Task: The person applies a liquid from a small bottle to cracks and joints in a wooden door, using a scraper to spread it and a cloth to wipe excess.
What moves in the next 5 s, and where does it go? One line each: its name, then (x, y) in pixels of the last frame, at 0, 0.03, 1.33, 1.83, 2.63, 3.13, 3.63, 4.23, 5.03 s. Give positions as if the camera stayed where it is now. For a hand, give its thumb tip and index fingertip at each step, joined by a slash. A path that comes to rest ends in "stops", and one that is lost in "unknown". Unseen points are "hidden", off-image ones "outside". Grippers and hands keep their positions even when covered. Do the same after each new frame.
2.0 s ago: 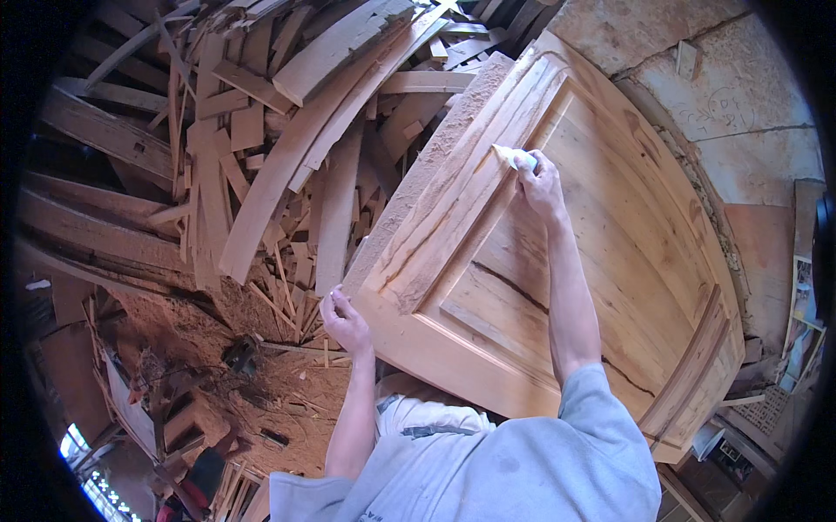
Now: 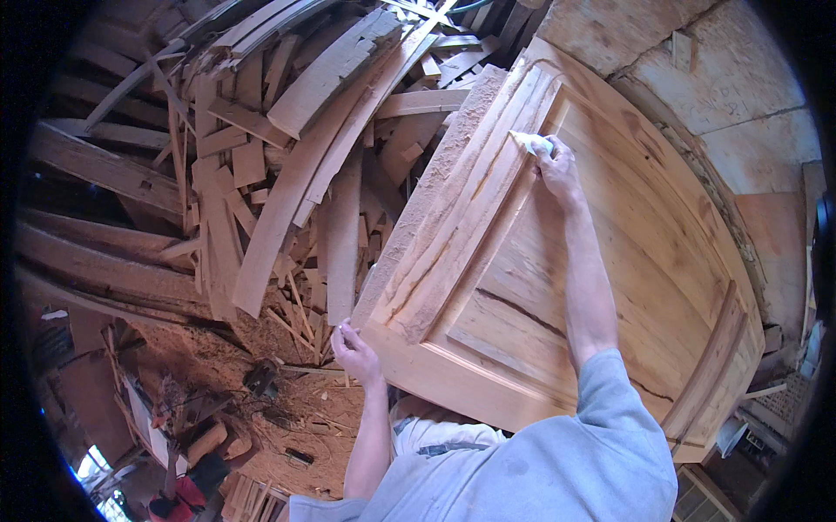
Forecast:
small white glue bottle: (534, 144) (533, 143) (539, 134) (544, 127) (547, 120) (549, 115) (568, 96) (562, 86) (560, 91)
right hand: (534, 141)/(532, 148) (534, 141)/(532, 147) (540, 132)/(538, 138) (544, 125)/(541, 130) (547, 116)/(545, 122) (548, 111)/(546, 117) (564, 90)/(562, 99) (560, 82)/(559, 89) (559, 86)/(557, 93)

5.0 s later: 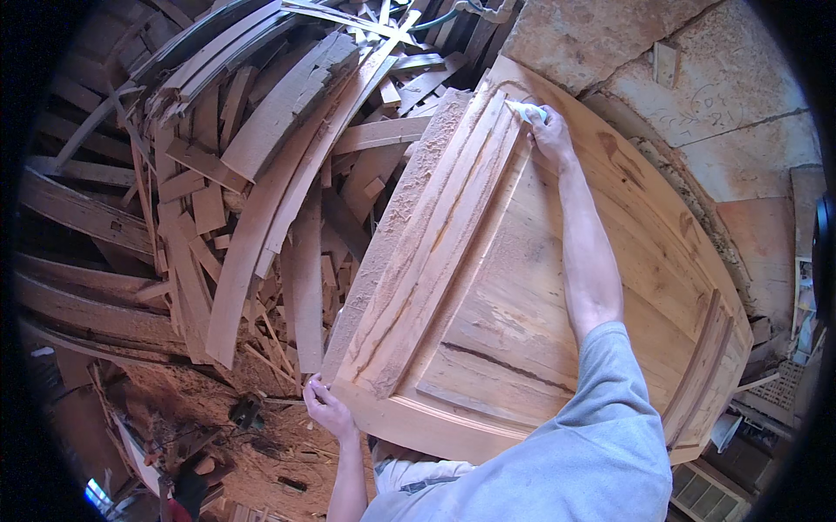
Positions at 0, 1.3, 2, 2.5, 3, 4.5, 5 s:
small white glue bottle: (529, 114) (530, 121) (525, 126) (523, 132) (523, 133) (523, 136) (521, 140)
right hand: (528, 109)/(526, 116) (527, 117)/(524, 123) (525, 123)/(523, 132) (523, 128)/(522, 139) (524, 129)/(522, 138) (525, 132)/(522, 142) (523, 135)/(521, 144)

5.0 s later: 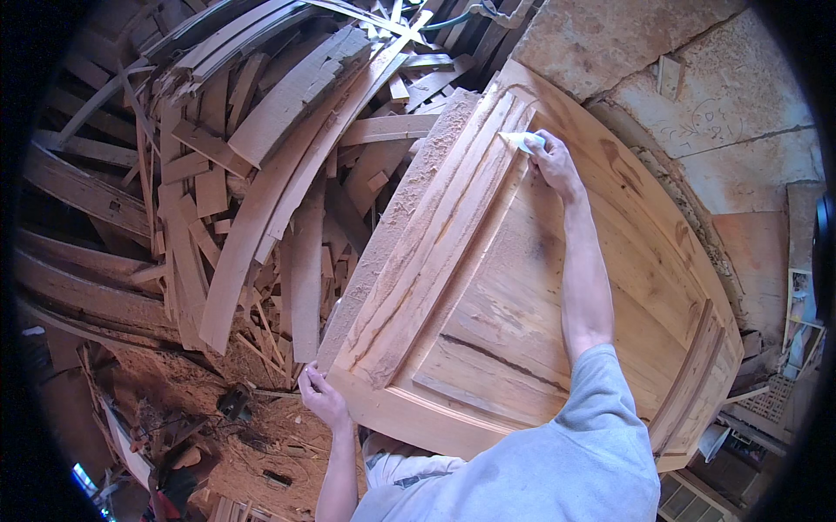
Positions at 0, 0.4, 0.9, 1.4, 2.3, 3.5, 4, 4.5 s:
small white glue bottle: (525, 142) (524, 140) (537, 131) (528, 127) (535, 122) (485, 315) (539, 400) (568, 453)
left hand: (310, 371)/(314, 366) (309, 370)/(313, 366) (310, 370)/(315, 366) (310, 371)/(314, 366) (311, 370)/(314, 366) (315, 360)/(318, 355) (310, 356)/(313, 348) (325, 407)/(325, 392)
right hand: (528, 137)/(525, 146) (527, 137)/(525, 146) (531, 131)/(534, 136) (526, 128)/(532, 125) (532, 122)/(534, 122) (499, 314)/(480, 315) (549, 400)/(534, 401) (576, 455)/(563, 457)

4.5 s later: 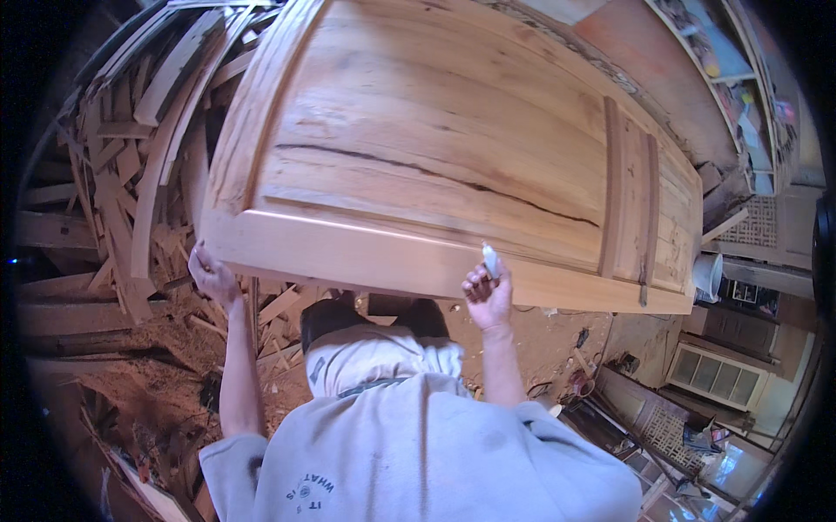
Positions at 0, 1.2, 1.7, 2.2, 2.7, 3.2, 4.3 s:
small white glue bottle: (491, 261) (608, 238) (592, 111) (495, 16) outside stops
tiny white bottle cap: hidden (387, 287) (405, 257) (412, 276) (417, 286) (421, 282) (423, 276)
left hand: (203, 250)/(206, 243) (389, 284)/(386, 274) (407, 255)/(401, 250) (415, 271)/(410, 269) (416, 280)/(409, 276) (417, 277)/(414, 271) (418, 270)/(416, 268)
right hand: (502, 261)/(487, 267) (602, 237)/(594, 237) (586, 127)/(575, 123) (502, 31)/(495, 32) outside/(458, 3) outside/(457, 7) outside/(455, 1)

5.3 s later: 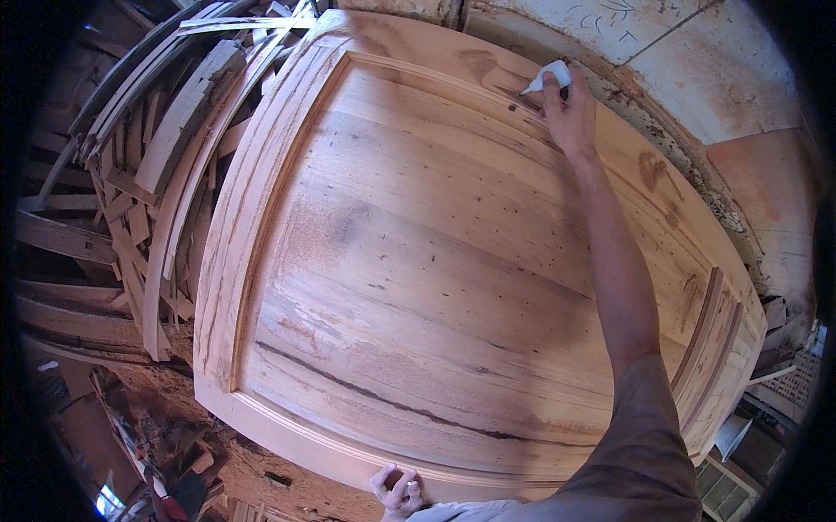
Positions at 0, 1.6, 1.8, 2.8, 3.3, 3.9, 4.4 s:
small white glue bottle: (551, 77) outside outside outside hidden hidden hidden
tiny white bottle cap: (411, 485) outside outside hidden hidden hidden hidden
left hand: (411, 479)/(411, 473) outside outside outside outside outside outside
right hand: (545, 74)/(554, 77) outside outside outside outside outside outside

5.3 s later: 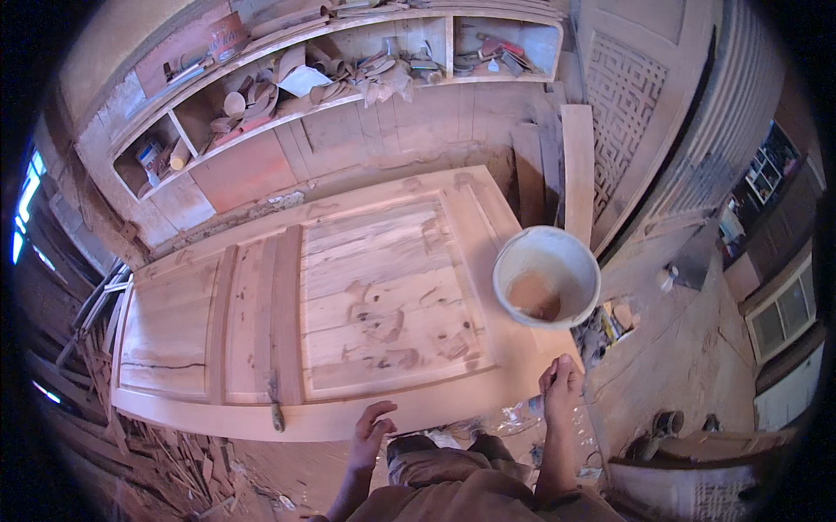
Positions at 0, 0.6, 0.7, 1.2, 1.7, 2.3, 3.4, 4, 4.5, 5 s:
small white glue bottle: (494, 65) (494, 65) (499, 67) (503, 58) (495, 94) hidden (324, 464) (362, 456) (371, 456) (338, 463)
tiny white bottle cap: hidden (500, 54) (500, 60) (495, 71) (489, 83) hidden (381, 406) (381, 406) (381, 406) hidden
left hand: (390, 424)/(392, 408) (416, 370)/(394, 356) (416, 364)/(393, 351) (421, 382)/(397, 370) (419, 380)/(387, 369) (369, 457)/(382, 469) (336, 467)/(329, 458) (374, 455)/(361, 449) (383, 453)/(369, 449) (350, 460)/(338, 454)
right hand: (568, 356)/(555, 377) (513, 83)/(513, 76) (503, 73)/(505, 68) (506, 57)/(520, 58) (506, 94)/(498, 100) (375, 449)/(378, 453) (335, 471)/(349, 416) (360, 444)/(358, 392) (371, 439)/(369, 389) (337, 445)/(334, 397)

